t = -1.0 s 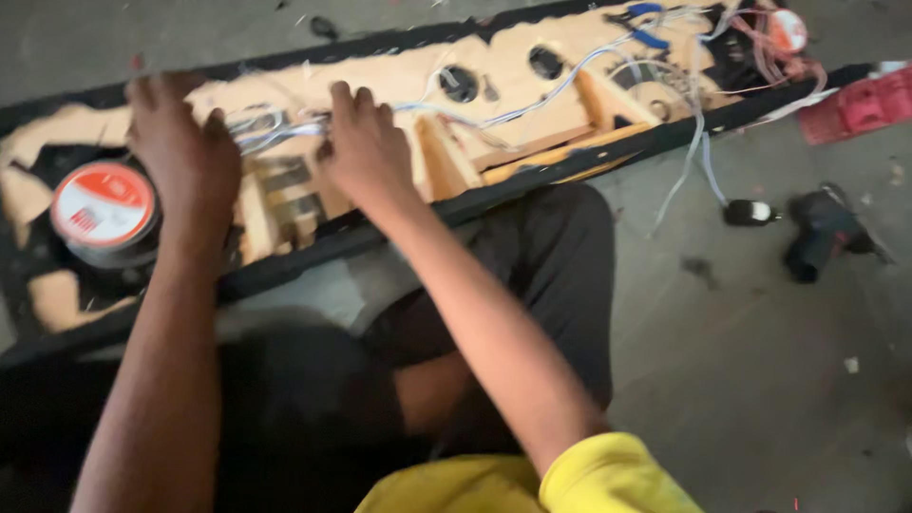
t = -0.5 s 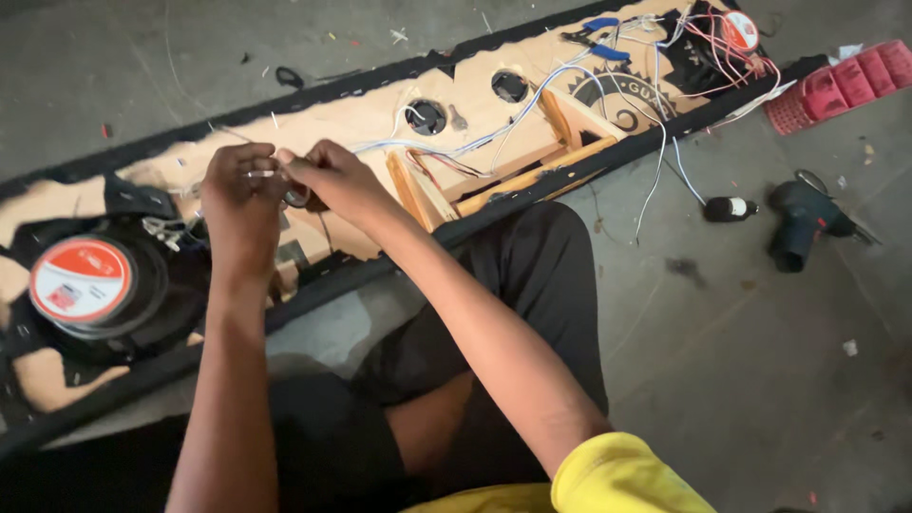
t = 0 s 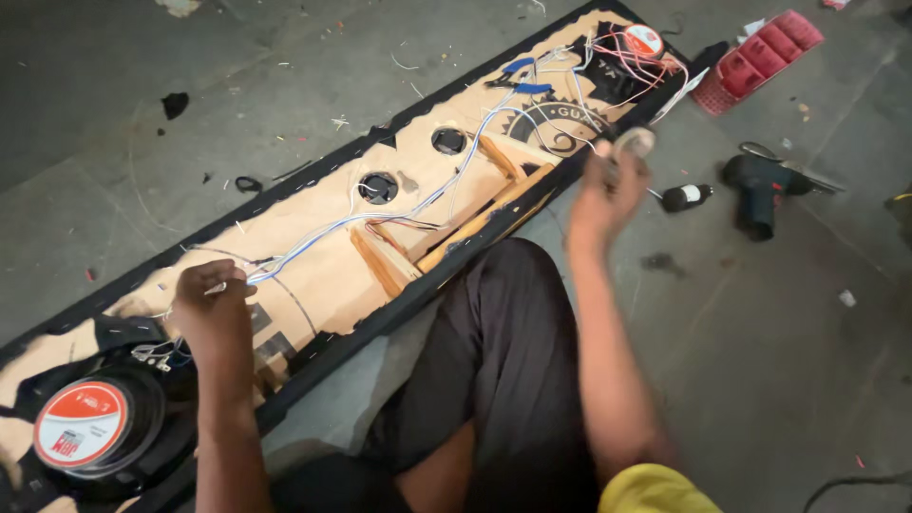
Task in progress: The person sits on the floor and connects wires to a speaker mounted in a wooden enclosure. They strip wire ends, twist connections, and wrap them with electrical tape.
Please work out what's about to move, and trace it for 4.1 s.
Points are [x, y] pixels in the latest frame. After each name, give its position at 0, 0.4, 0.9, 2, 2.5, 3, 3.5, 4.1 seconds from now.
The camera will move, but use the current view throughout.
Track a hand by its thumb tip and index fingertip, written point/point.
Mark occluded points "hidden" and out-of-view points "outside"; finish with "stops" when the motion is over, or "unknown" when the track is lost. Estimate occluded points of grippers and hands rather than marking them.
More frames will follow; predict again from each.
long wooden speaker enclosure with black edging: [349, 242] [349, 242] [349, 242] [349, 242] [349, 242] [266, 227] [292, 206] [250, 198]
white and blue speaker wires: [268, 274] [253, 279] [224, 258] [224, 258] [224, 258] [224, 258] [224, 258] hidden
left hand: [238, 280]/[231, 274] [236, 295]/[233, 293] [182, 357]/[174, 352] outside outside [232, 470]/[241, 471] [218, 427]/[221, 430] [200, 442]/[200, 437]
right hand: [592, 152]/[610, 140] [580, 161]/[584, 172] [559, 270]/[582, 252] [299, 375]/[293, 313] [265, 404]/[261, 332] [192, 416]/[215, 366] [254, 346]/[263, 333] [234, 388]/[245, 375]

